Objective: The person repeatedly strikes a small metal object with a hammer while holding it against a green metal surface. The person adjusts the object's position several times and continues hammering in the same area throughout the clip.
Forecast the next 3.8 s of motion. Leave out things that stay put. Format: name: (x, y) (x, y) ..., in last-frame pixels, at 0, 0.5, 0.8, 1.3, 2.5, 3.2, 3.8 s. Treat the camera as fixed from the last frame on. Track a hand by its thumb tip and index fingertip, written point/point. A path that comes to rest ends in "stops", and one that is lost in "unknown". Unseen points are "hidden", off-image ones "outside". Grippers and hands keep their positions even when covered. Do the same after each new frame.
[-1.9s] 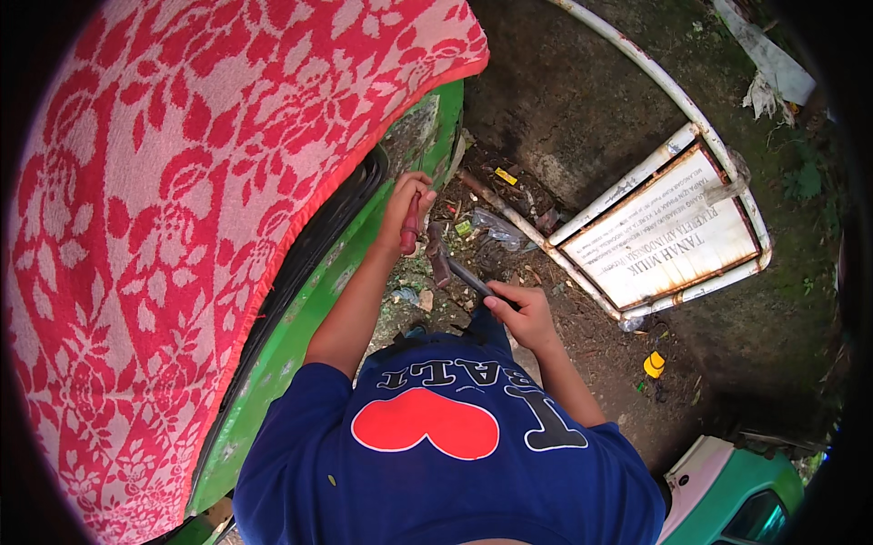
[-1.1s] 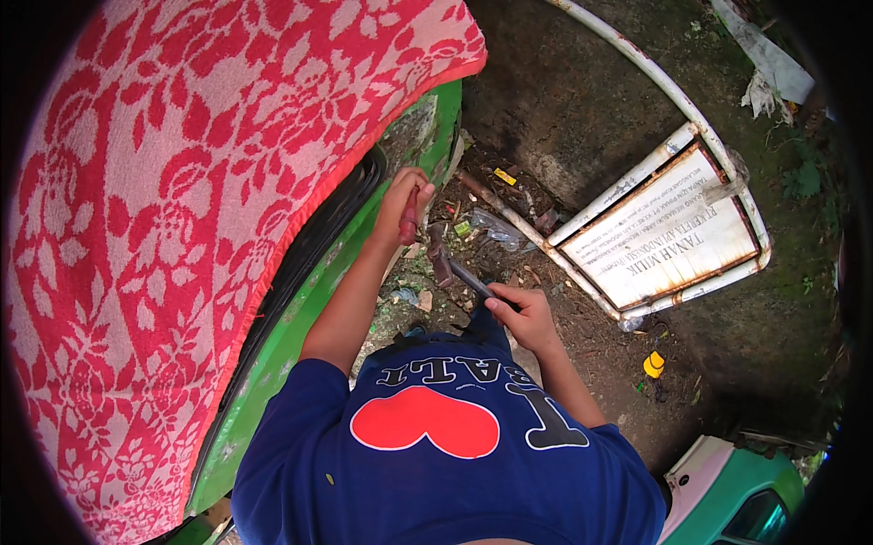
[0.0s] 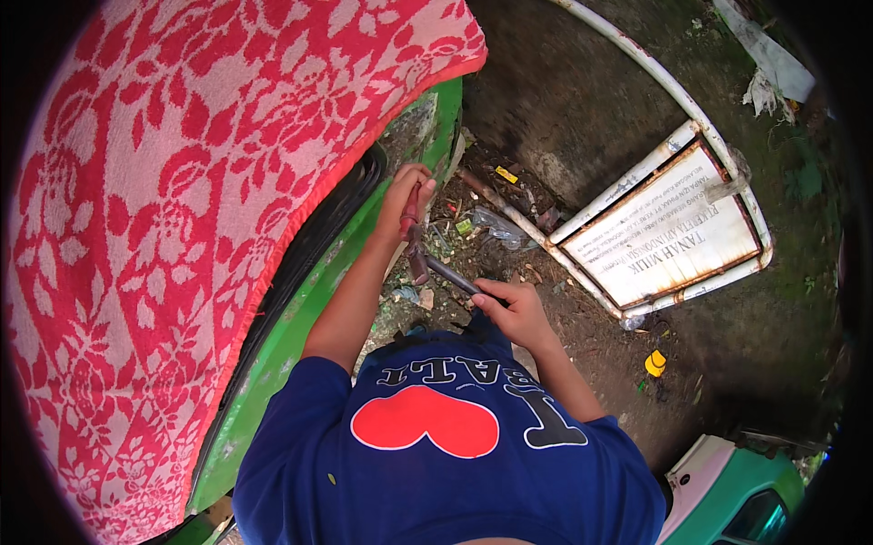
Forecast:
metal hammer with dark handle: (442, 270) (450, 284) (451, 281) (441, 262) (472, 258) (494, 251) (516, 242)
red-handled chisel tool: (411, 211) (408, 213) (412, 208) (414, 202) (412, 218) (450, 184) (459, 175)
left hand: (436, 183)/(425, 185) (433, 182)/(424, 184) (435, 177)/(426, 180) (439, 176)/(429, 177) (434, 185)/(425, 187) (453, 168)/(444, 169) (459, 162)/(451, 163)
right hand: (476, 304)/(474, 291) (482, 310)/(478, 296) (481, 309)/(478, 295) (472, 295)/(469, 282) (495, 293)/(484, 286) (512, 284)/(499, 282) (526, 275)/(511, 273)

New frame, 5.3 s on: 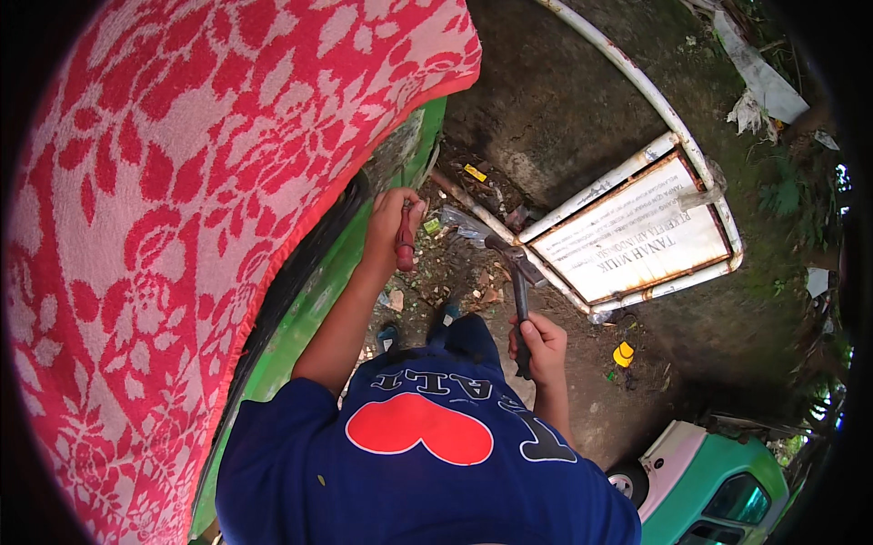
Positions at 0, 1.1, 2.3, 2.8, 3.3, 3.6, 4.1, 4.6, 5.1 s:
metal hammer with dark handle: (518, 283) (523, 262) (506, 258) (513, 244) (524, 230) (523, 231) (525, 237) (563, 227) (518, 210)
red-handled chisel tool: (405, 238) (417, 228) (440, 204) (431, 175) (435, 217) (435, 210) (447, 195) (451, 181) (441, 164)
left hand: (421, 206)/(412, 199) (427, 193)/(419, 196) (444, 178)/(433, 184) (426, 170)/(416, 180) (440, 187)/(429, 194) (440, 182)/(429, 188) (447, 169)/(434, 179) (444, 171)/(439, 169) (441, 162)/(433, 160)
right hand: (522, 322)/(509, 321) (535, 282)/(521, 285) (526, 290)/(513, 287) (526, 271)/(515, 274) (537, 263)/(524, 267) (535, 265)/(522, 269) (538, 270)/(525, 269) (562, 265)/(542, 259) (535, 248)/(520, 247)

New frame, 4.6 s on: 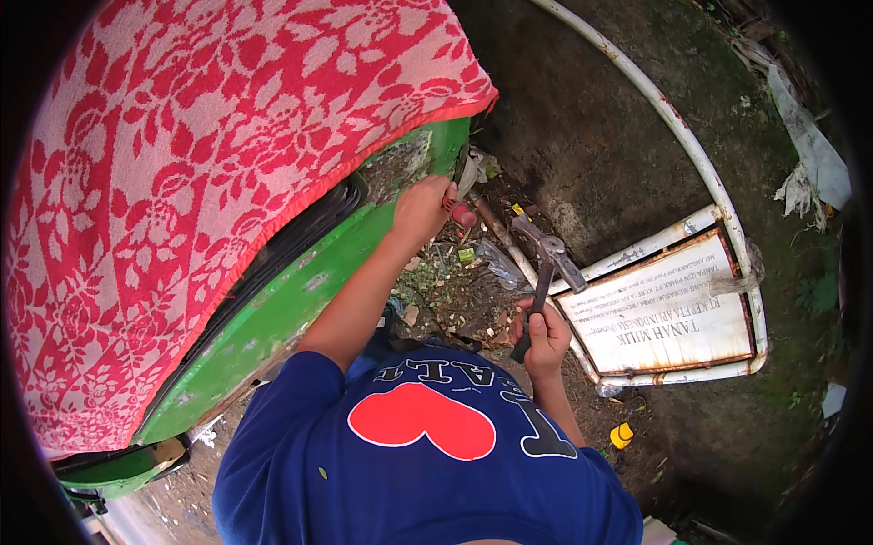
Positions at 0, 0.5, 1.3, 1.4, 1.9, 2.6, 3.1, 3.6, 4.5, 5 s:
metal hammer with dark handle: (544, 275) (498, 246) (523, 268) (521, 268) (483, 298) (463, 311) (465, 295) (475, 296) (479, 296) (472, 293)
red-handled chisel tool: (454, 208) (448, 191) (419, 242) (419, 242) (421, 234) (422, 230) (423, 231) (405, 241) (400, 235) (393, 239)
left hand: (449, 198)/(445, 194) (449, 188)/(442, 185) (433, 211)/(419, 217) (433, 210)/(419, 216) (432, 203)/(421, 208) (433, 196)/(421, 204) (434, 199)/(421, 208) (423, 205)/(410, 214) (421, 199)/(408, 209) (415, 203)/(407, 212)
right hand: (531, 313)/(516, 303) (504, 288)/(494, 284) (519, 303)/(506, 301) (519, 303)/(505, 301) (493, 331)/(491, 315) (482, 333)/(483, 317) (478, 323)/(478, 311) stops

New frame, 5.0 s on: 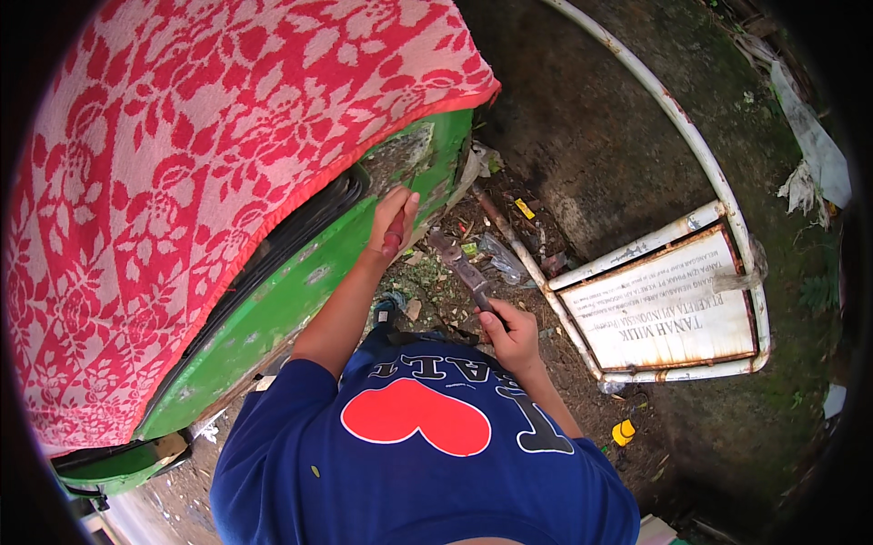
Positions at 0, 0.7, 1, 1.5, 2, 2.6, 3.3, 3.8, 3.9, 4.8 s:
metal hammer with dark handle: (473, 286) (440, 298) (420, 298) (433, 286) (473, 278) (482, 274) (460, 275) (418, 296) (419, 280) (434, 281)
right hand: (481, 316)/(477, 309) (463, 318)/(464, 307) (453, 326)/(455, 310) (460, 317)/(463, 306) (485, 307)/(482, 301) (489, 301)/(485, 296) (474, 305)/(474, 295) (446, 320)/(447, 307) (446, 308)/(448, 297) (457, 311)/(457, 298)

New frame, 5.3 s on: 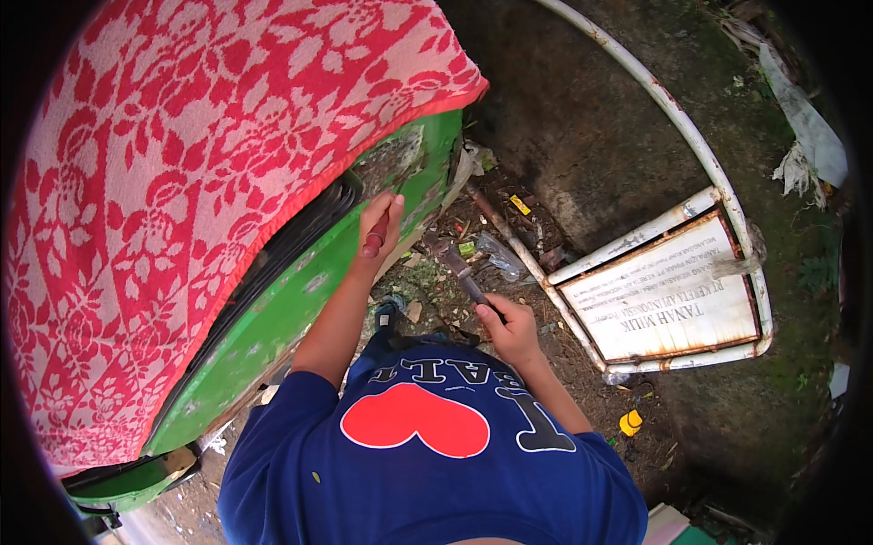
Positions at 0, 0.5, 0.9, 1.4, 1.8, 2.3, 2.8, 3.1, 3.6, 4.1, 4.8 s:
metal hammer with dark handle: (467, 281) (469, 280) (504, 288) (495, 277) (503, 276) (494, 278) (454, 279) (446, 301) (479, 282) (486, 273) (434, 267)
red-handled chisel tool: (377, 233) (398, 210) (431, 214) (401, 250) (391, 246) (402, 244) (406, 226) (400, 225) (388, 242) stops
left hand: (400, 198)/(395, 211) (419, 186)/(405, 194) (438, 192)/(425, 197) (416, 220)/(406, 220) (409, 220)/(405, 212) (414, 209)/(415, 210) (419, 207)/(416, 202) (416, 203)/(412, 202) (404, 214)/(403, 208) (403, 219)/(401, 211) (401, 196)/(403, 210)
right hand: (478, 309)/(475, 303) (480, 309)/(478, 303) (499, 317)/(493, 311) (503, 309)/(495, 309) (509, 307)/(500, 307) (503, 306)/(497, 302) (477, 304)/(477, 293) (477, 327)/(475, 312) (493, 310)/(488, 307) (493, 299)/(487, 298) (447, 302)/(447, 292)

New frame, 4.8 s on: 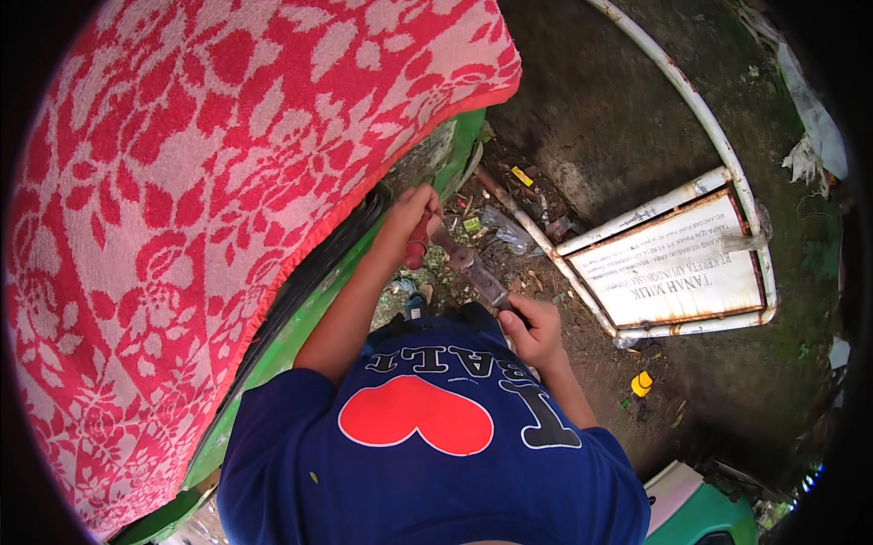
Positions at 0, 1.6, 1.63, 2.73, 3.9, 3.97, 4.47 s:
metal hammer with dark handle: (480, 278) (481, 276) (483, 276) (563, 285) (550, 270) (550, 274) (545, 258)
red-handled chisel tool: (417, 241) (421, 223) (420, 227) (435, 270) (439, 254) (439, 257) (449, 248)
left hand: (428, 197)/(430, 211) (436, 199)/(427, 199) (435, 205)/(425, 202) (451, 257)/(454, 244) (449, 235)/(458, 220) (448, 237)/(459, 220) (454, 228)/(463, 209)
right hand: (499, 315)/(496, 303) (509, 308)/(505, 294) (512, 309)/(508, 294) (573, 311)/(562, 310) (559, 304)/(549, 305) (559, 305)/(548, 306) (556, 292)/(544, 294)

